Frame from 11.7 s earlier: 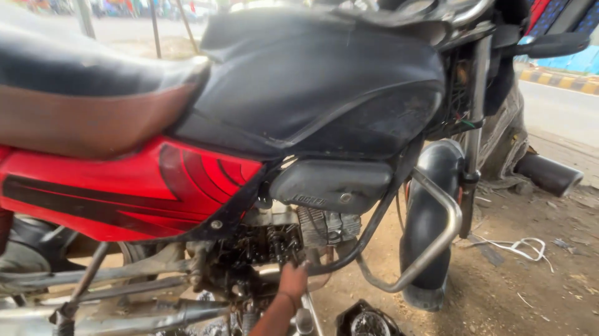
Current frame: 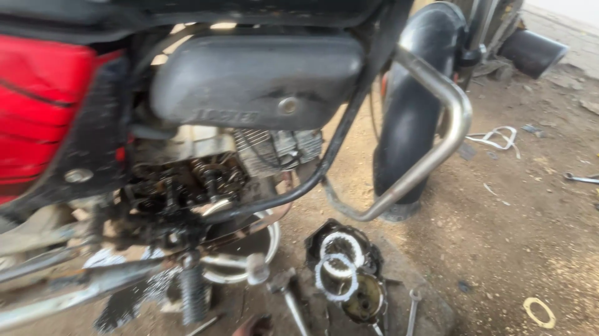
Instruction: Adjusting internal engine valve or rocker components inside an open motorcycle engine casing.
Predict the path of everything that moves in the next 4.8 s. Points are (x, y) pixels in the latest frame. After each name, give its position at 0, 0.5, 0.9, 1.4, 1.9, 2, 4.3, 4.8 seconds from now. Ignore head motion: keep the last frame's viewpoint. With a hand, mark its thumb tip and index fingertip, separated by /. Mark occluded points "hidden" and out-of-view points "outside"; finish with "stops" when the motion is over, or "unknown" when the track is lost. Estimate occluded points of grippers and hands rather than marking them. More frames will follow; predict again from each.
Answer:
small oily brass-colored oil pump: hidden hidden hidden hidden hidden hidden (234, 250) (275, 319)

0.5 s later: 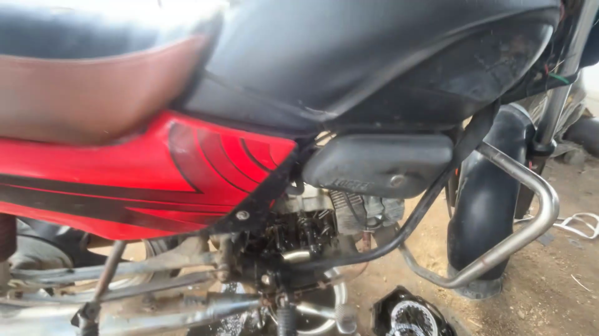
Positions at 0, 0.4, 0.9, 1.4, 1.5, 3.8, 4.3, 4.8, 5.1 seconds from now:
small oily brass-colored oil pump: hidden hidden hidden hidden hidden (328, 265) (380, 321) outside outside

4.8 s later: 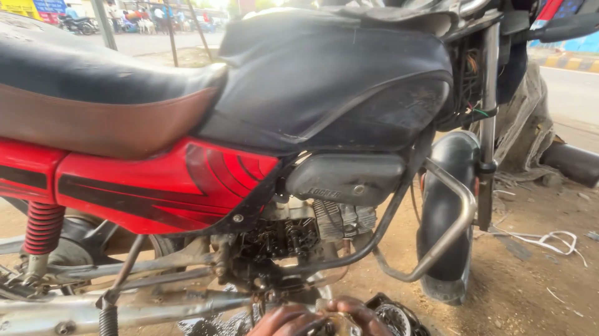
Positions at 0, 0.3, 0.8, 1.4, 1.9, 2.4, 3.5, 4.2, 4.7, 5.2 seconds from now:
small oily brass-colored oil pump: (337, 325) (331, 334) outside outside outside outside outside outside outside outside
left hand: (314, 335)/(312, 318) outside/(305, 332) outside/(306, 334) outside outside outside outside outside outside outside
right hand: outside/(340, 313) outside/(332, 318) outside/(322, 325) outside/(323, 329) outside outside outside outside outside outside

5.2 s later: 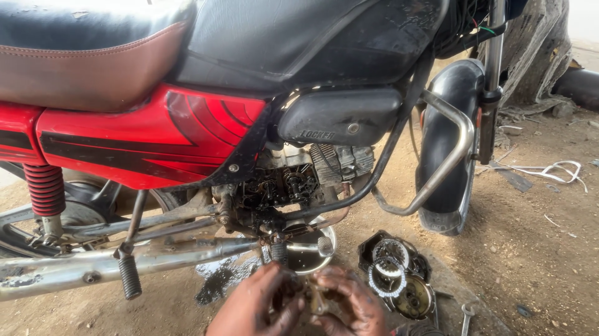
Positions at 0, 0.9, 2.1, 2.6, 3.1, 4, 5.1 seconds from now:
small oily brass-colored oil pump: (316, 301) (311, 327) hidden outside outside outside hidden
left hand: (299, 297)/(294, 278) (290, 329)/(291, 326) outside outside outside outside (285, 313)/(287, 317)
right hand: (312, 318)/(318, 285) (312, 328)/(310, 313) outside outside outside outside unknown

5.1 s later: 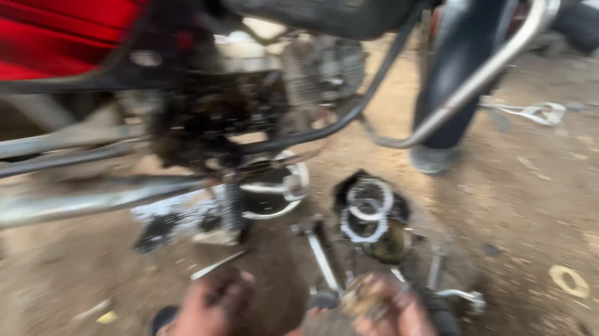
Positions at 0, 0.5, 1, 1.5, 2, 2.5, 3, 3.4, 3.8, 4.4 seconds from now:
small oily brass-colored oil pump: hidden (424, 234) (390, 236) (394, 235) (389, 235) (389, 235) (389, 235) (389, 235) (389, 235) hidden
left hand: (250, 282)/(252, 285) (266, 213)/(258, 205) (264, 209)/(257, 206) (264, 208)/(259, 202) (266, 211)/(260, 208) (267, 209)/(259, 203) (264, 206)/(261, 198) (264, 205)/(259, 199) (265, 205)/(260, 200) (272, 209)/(266, 206)

